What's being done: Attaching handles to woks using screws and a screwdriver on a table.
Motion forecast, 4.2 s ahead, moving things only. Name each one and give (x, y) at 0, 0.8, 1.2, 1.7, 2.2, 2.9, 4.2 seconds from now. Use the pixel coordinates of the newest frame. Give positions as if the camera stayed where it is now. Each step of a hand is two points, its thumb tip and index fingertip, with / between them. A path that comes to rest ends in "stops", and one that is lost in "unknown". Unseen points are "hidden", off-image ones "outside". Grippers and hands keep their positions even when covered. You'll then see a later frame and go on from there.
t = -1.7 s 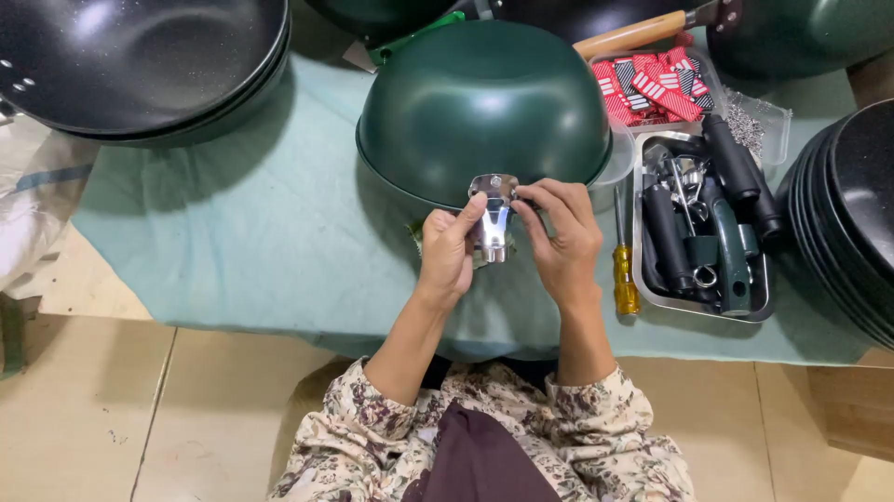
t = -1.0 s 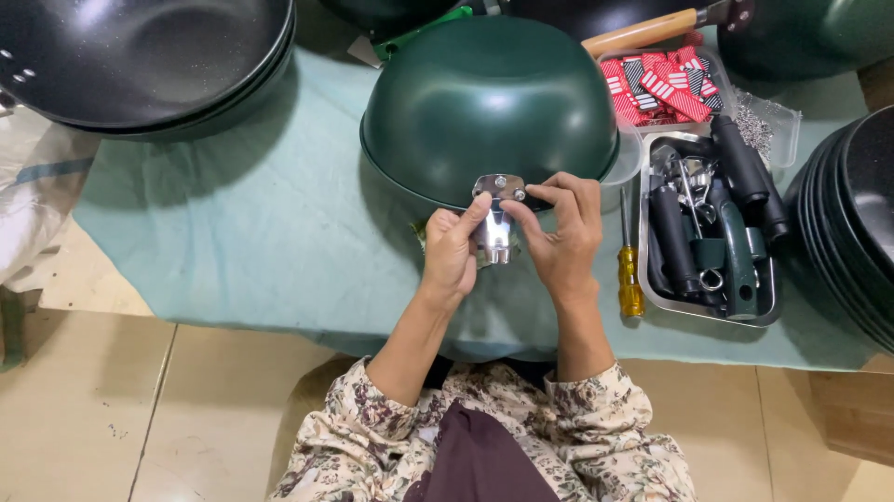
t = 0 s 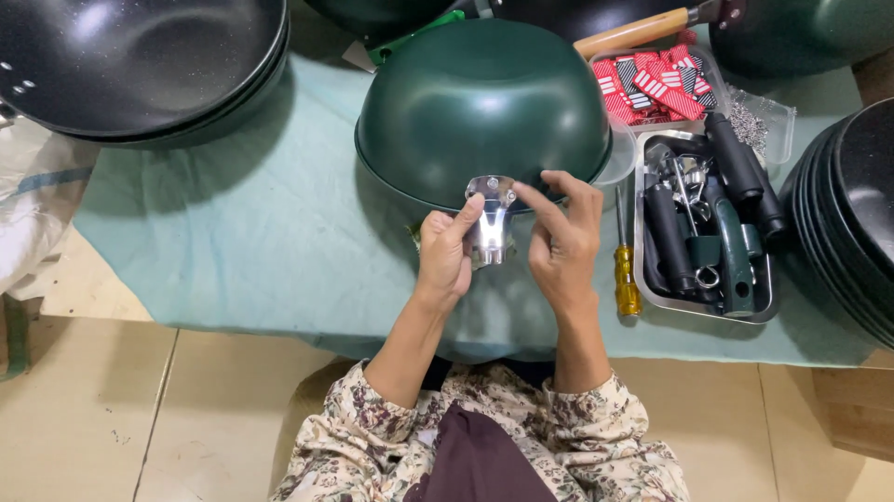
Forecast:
left hand: (485, 200)/(489, 204) (471, 204)/(465, 221) (459, 207)/(458, 212) (471, 188)/(472, 186) (470, 196)/(467, 181) (467, 196)/(465, 183) (467, 193)/(463, 207)
right hand: (558, 209)/(515, 187) (555, 259)/(564, 250) (558, 250)/(556, 247) (505, 195)/(509, 186) (490, 188)/(496, 171) (498, 185)/(501, 166) (564, 246)/(566, 236)

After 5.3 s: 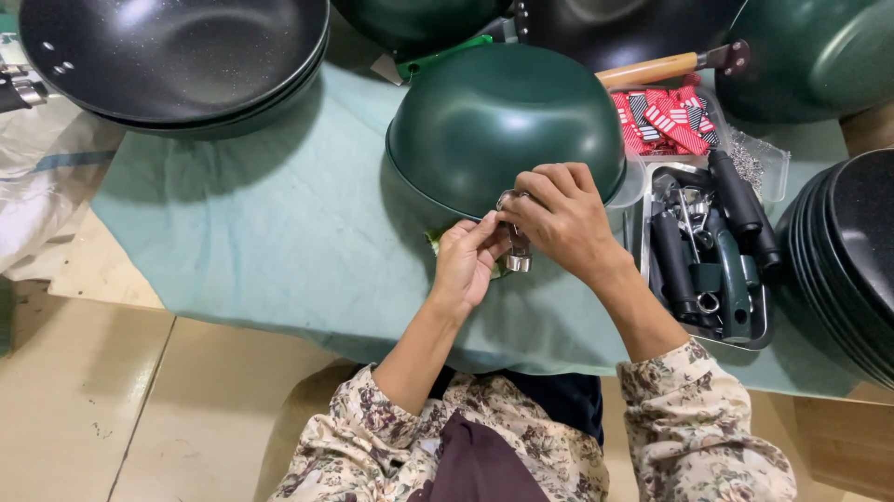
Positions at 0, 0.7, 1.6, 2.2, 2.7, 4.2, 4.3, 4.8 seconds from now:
green wok with black interior: (506, 128) (506, 128) (509, 129) (506, 128) (504, 131) (489, 155) (492, 156) (503, 120)
chrome handle bracket: (517, 243) (516, 240) (517, 235) (517, 246) (509, 233) (393, 244) (392, 241) (324, 169)
green patterned cloth: (434, 241) (434, 241) (434, 241) (434, 241) (434, 241) (434, 241) (434, 241) (487, 236)
left hand: (492, 213)/(490, 223) (487, 211)/(485, 227) (487, 212)/(484, 227) (486, 212)/(483, 228) (478, 213)/(475, 231) (370, 190)/(359, 144) (375, 187)/(361, 142) (331, 155)/(339, 111)
right hand: (497, 203)/(507, 201) (510, 208)/(504, 203) (542, 206)/(509, 208) (500, 204)/(501, 202) (516, 208)/(519, 205) (502, 259)/(502, 234) (501, 244)/(496, 227) (469, 260)/(441, 240)

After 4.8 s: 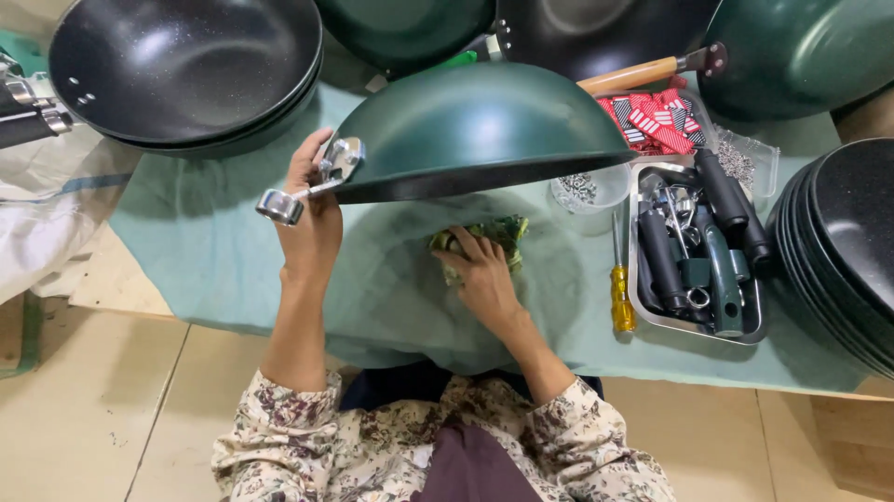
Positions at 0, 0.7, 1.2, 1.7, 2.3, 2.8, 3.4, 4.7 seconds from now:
green wok with black interior: (475, 132) (460, 158) (465, 182) (473, 191) stops
chrome handle bracket: (313, 184) (296, 132) (316, 149) (345, 125) stops
yellow-handled screwdriver: (620, 280) (620, 280) (620, 280) (620, 280) (637, 293) (640, 289) (650, 318) (428, 147)
green patterned cloth: (482, 245) (603, 242) (609, 250) (612, 252) (597, 269) (608, 250) (607, 247) (569, 285)
left hand: (326, 173)/(331, 132) (344, 203)/(340, 191) (355, 217)/(356, 215) (361, 169)/(367, 186) (527, 332)/(546, 327) (593, 289)/(599, 278) (614, 297)/(610, 283) (322, 150)/(328, 149)
right hand: (467, 270)/(438, 251) (584, 278)/(575, 255) (553, 291)/(552, 277) (544, 291)/(543, 282) (626, 336)/(618, 324) (610, 326)/(617, 315) (636, 356)/(647, 346) (480, 188)/(475, 165)

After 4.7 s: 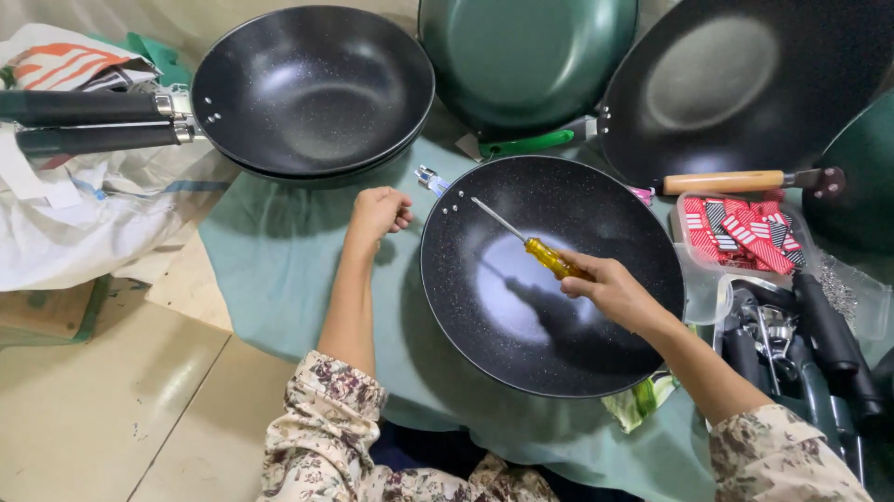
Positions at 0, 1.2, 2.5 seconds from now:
yellow-handled screwdriver: (535, 247) (521, 231) (525, 218)
left hand: (406, 204)/(411, 203) (440, 208)/(441, 193) (440, 208)/(437, 203)
right hand: (561, 280)/(557, 252) (544, 250)/(539, 222) (573, 235)/(571, 214)

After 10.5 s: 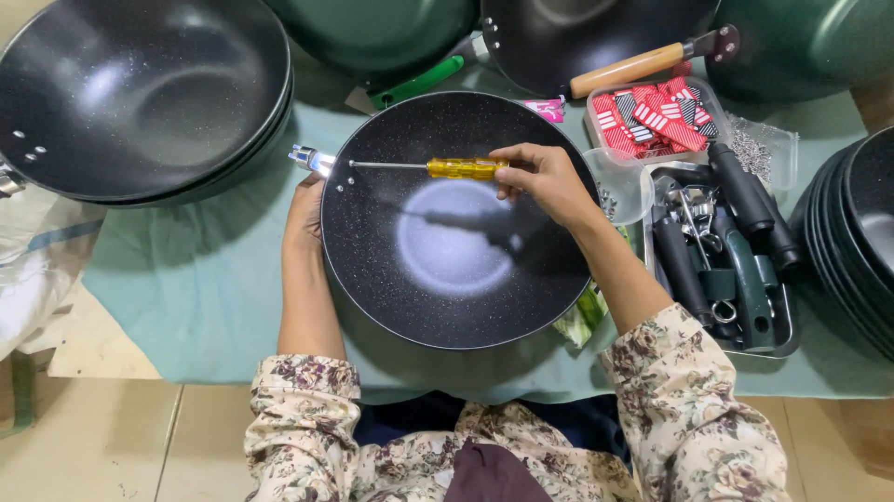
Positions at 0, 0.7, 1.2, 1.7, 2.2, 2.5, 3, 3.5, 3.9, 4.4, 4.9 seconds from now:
yellow-handled screwdriver: (434, 167) (439, 178) (437, 173) (436, 173) (433, 180) (433, 183) (431, 181) (431, 185) stops
right hand: (496, 174)/(492, 158) (493, 175)/(489, 158) (489, 172)/(486, 158) (488, 177)/(485, 159) (489, 183)/(488, 169) (494, 190)/(489, 171) (492, 188)/(489, 169) (490, 193)/(487, 177) (492, 198)/(487, 178) (493, 198)/(489, 181) (489, 200)/(485, 188)

